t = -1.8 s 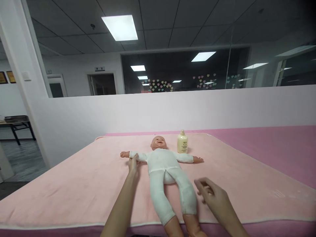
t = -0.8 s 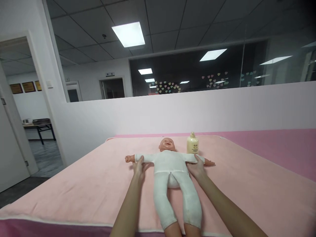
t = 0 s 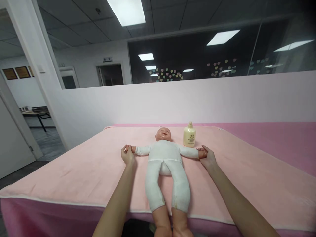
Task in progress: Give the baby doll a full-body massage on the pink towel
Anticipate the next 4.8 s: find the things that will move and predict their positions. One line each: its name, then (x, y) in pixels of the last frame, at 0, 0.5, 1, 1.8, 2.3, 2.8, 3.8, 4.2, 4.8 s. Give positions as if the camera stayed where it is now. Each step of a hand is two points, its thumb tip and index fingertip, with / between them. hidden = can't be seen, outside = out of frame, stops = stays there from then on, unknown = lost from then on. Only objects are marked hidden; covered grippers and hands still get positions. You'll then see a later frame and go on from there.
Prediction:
right hand: (201, 147)/(204, 148) (200, 147)/(203, 148) (209, 148)/(204, 146) (202, 147)/(201, 145) (201, 147)/(201, 146) (200, 146)/(202, 145) (203, 149)/(203, 146) (199, 146)/(202, 146) (200, 149)/(200, 145)

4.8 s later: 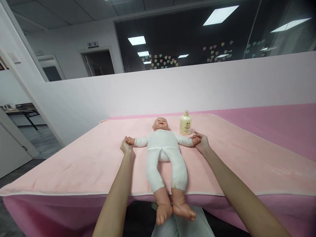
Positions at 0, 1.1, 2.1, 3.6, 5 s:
left hand: (127, 140)/(127, 137) (129, 137)/(129, 137) (132, 138)/(130, 137) (134, 137)/(133, 136) (131, 136)/(131, 137)

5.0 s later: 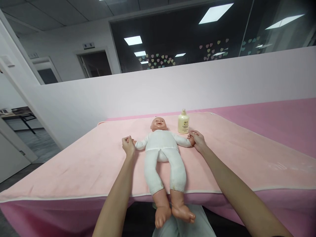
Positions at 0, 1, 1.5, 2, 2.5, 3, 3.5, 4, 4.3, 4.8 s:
right hand: (188, 132)/(190, 131) (189, 134)/(190, 129) (188, 133)/(190, 129) (190, 134)/(193, 131) (188, 133)/(191, 129) (188, 134)/(190, 129) (190, 129)/(188, 130) (195, 128)/(188, 131) (195, 128)/(189, 130) (196, 130)/(193, 129)

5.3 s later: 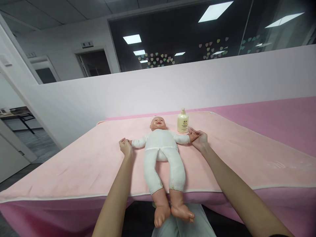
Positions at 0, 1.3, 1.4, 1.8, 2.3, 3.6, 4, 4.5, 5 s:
right hand: (194, 132)/(192, 128) (186, 129)/(185, 131) (186, 129)/(185, 131) (187, 133)/(188, 133) (191, 131)/(192, 132) (188, 131)/(191, 132) (188, 131)/(191, 132) (186, 132)/(188, 133) (185, 132)/(189, 134)

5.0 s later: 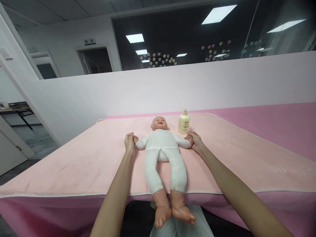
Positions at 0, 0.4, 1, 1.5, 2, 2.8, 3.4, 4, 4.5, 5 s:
right hand: (186, 133)/(190, 135) (187, 133)/(190, 135) (186, 134)/(189, 135) (181, 137)/(186, 133) (180, 140)/(183, 137) (185, 136)/(184, 133) (189, 132)/(189, 136) (188, 134)/(188, 132) (185, 134)/(188, 134) (185, 134)/(188, 135)

